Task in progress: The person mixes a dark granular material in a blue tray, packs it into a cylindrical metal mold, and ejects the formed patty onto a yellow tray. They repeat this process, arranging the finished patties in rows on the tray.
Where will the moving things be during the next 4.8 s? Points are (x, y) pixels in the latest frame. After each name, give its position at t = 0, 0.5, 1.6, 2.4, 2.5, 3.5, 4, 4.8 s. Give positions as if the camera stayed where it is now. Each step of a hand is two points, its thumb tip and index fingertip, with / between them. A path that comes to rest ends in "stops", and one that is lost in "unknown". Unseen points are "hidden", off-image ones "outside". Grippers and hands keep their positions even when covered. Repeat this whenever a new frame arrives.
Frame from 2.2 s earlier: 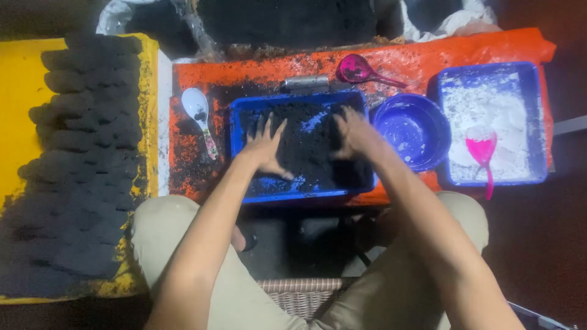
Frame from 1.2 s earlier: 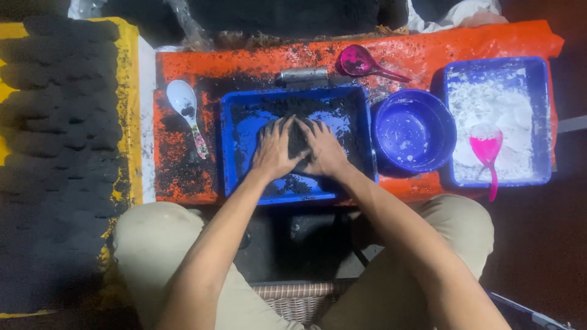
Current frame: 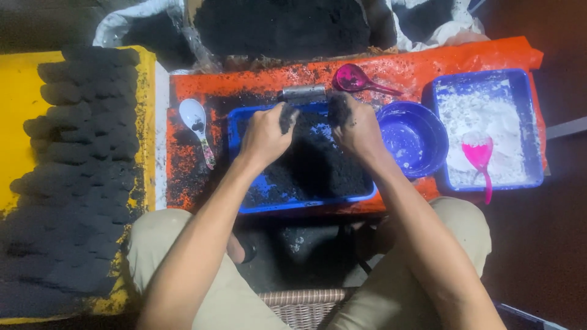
left hand: (296, 121)/(292, 128) (284, 134)/(294, 113) (281, 104)/(277, 120) (283, 100)/(280, 117) (278, 104)/(278, 118) (279, 113)/(280, 113) (286, 120)/(284, 117) (302, 192)/(289, 139)
right hand: (336, 124)/(334, 98) (338, 116)/(339, 101) (342, 87)/(342, 109) (351, 81)/(348, 108) (356, 80)/(357, 114) (343, 109)/(342, 100) (289, 157)/(317, 117) (325, 162)/(318, 136)

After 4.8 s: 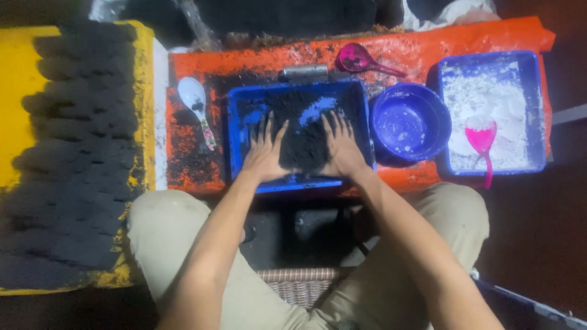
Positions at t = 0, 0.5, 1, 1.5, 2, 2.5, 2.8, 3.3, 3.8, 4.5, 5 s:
dark granular mixture: (303, 139) (301, 131) (307, 130) (305, 152) (309, 150) (306, 149) (308, 149) (310, 147) (310, 144) stops
left hand: (302, 172)/(290, 118) (298, 141)/(294, 130) (294, 134)/(292, 123) (271, 116)/(270, 108) (274, 98)/(276, 95) (276, 97)/(279, 96) (279, 104)/(284, 93) (280, 93)/(279, 100) (281, 110)/(283, 99) (273, 120)/(280, 105) (280, 105)/(282, 122)
right hand: (326, 142)/(319, 115) (307, 158)/(300, 128) (309, 125)/(319, 100) (334, 113)/(339, 101) (338, 115)/(334, 96) (348, 104)/(338, 89) (347, 89)/(344, 93) (351, 93)/(347, 101) (349, 93)/(340, 85) (356, 83)/(344, 91) (341, 111)/(339, 103)

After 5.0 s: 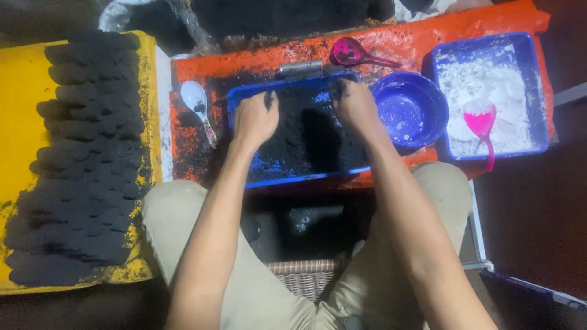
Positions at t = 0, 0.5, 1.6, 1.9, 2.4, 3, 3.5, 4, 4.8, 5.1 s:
dark granular mixture: (303, 134) (291, 127) (294, 129) (287, 130) (286, 139) (283, 134) (276, 128) (269, 130) (260, 127) (265, 127)
left hand: (274, 97)/(277, 114) (284, 134)/(264, 115) (281, 126)/(257, 108) (279, 125)/(257, 108) (279, 122)/(257, 112) (281, 136)/(256, 114) (282, 138)/(261, 119) (283, 136)/(257, 114) (320, 148)/(317, 123) (326, 157)/(323, 154)
right hand: (335, 101)/(333, 94) (300, 128)/(304, 105) (313, 100)/(336, 88) (286, 111)/(296, 100) (334, 158)/(343, 135) (299, 165)/(325, 138) (285, 135)/(302, 117) (272, 110)/(283, 99) (341, 70)/(342, 57) (338, 66)/(338, 61)

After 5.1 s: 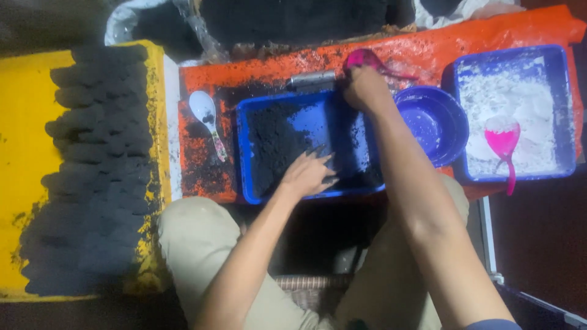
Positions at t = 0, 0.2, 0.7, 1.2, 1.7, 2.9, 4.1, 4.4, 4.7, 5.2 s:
cylindrical metal mold: (312, 80) (312, 80) (312, 80) (312, 80) (312, 80) (302, 73) (312, 125) (318, 116) (319, 123) (322, 123)
dark granular mixture: (274, 147) (275, 146) (282, 157) (274, 154) (271, 148) (283, 163) stops
left hand: (336, 181)/(333, 176) (319, 192)/(315, 181) (298, 180)/(271, 148) (281, 168)/(261, 142) (279, 162)/(263, 136) (291, 152)/(270, 130) (303, 147)/(293, 130) (289, 120)/(290, 117) (317, 131)/(316, 126) (321, 130)/(316, 126)
right hand: (352, 87)/(352, 80) (338, 113)/(341, 118) (342, 189)/(349, 180) (280, 185)/(287, 174) (286, 146)/(285, 133) (310, 68)/(315, 54) (331, 135)/(339, 133) (338, 129)/(344, 124) (329, 144)/(326, 118) (316, 133)/(322, 122)

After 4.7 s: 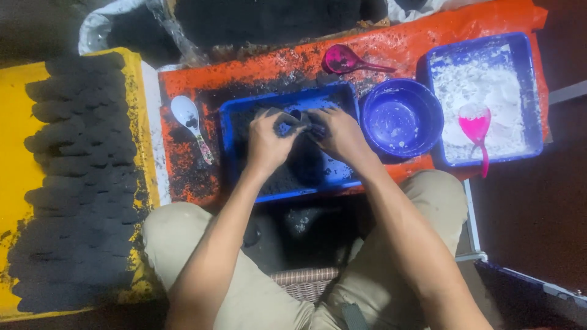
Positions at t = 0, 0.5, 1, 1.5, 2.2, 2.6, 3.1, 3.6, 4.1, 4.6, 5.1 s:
cylindrical metal mold: (301, 121) (304, 120) (299, 112) (293, 105) (299, 107) (296, 111) (287, 110) (306, 123) (308, 123) (316, 131) (321, 139)
dark granular mixture: (268, 159) (268, 159) (268, 159) (268, 159) (268, 159) (268, 159) (268, 159) (268, 159) (268, 159) (264, 147) (268, 152)
left hand: (299, 129)/(297, 125) (302, 129)/(297, 125) (274, 110)/(272, 107) (267, 105)/(265, 106) (276, 102)/(271, 105) (272, 103)/(271, 106) (266, 92)/(250, 106) (295, 143)/(299, 113) (302, 142)/(306, 117) (297, 161)/(278, 127) (275, 153)/(270, 141)
right hand: (312, 141)/(307, 116) (298, 131)/(303, 120) (302, 126)/(309, 103) (305, 115)/(316, 95) (311, 112)/(317, 112) (312, 123)/(318, 117) (304, 126)/(305, 120) (303, 130)/(307, 126) (306, 134)/(308, 112) (311, 141)/(313, 124) (316, 149)/(318, 127)

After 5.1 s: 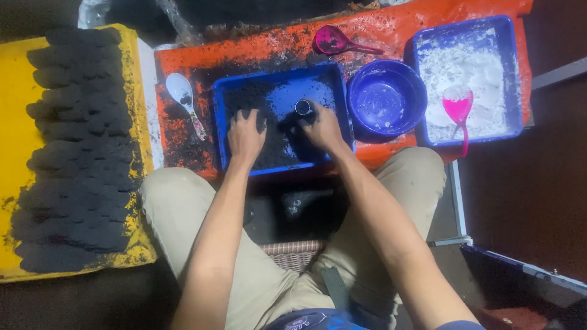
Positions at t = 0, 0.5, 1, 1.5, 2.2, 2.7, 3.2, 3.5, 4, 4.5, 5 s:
dark granular mixture: (255, 124) (266, 118) (266, 118) (255, 118) (251, 119) (254, 123) (257, 126) (256, 121) (250, 122) stops
left hand: (263, 126)/(257, 114) (287, 104)/(283, 96) (303, 114)/(299, 91) (304, 112)/(303, 90) (306, 102)/(297, 76) (294, 138)/(275, 96) (275, 127)/(273, 115) (288, 111)/(281, 95) (301, 114)/(299, 91) (296, 112)/(299, 97) (294, 103)/(295, 100)
right hand: (300, 121)/(301, 100) (299, 119)/(300, 102) (301, 114)/(300, 112) (299, 114)/(300, 115) (300, 112)/(299, 111) (305, 111)/(310, 110) (295, 117)/(299, 109) (294, 116)/(297, 109) (299, 118)/(300, 109) (298, 116)/(301, 114) (296, 118)/(298, 117)

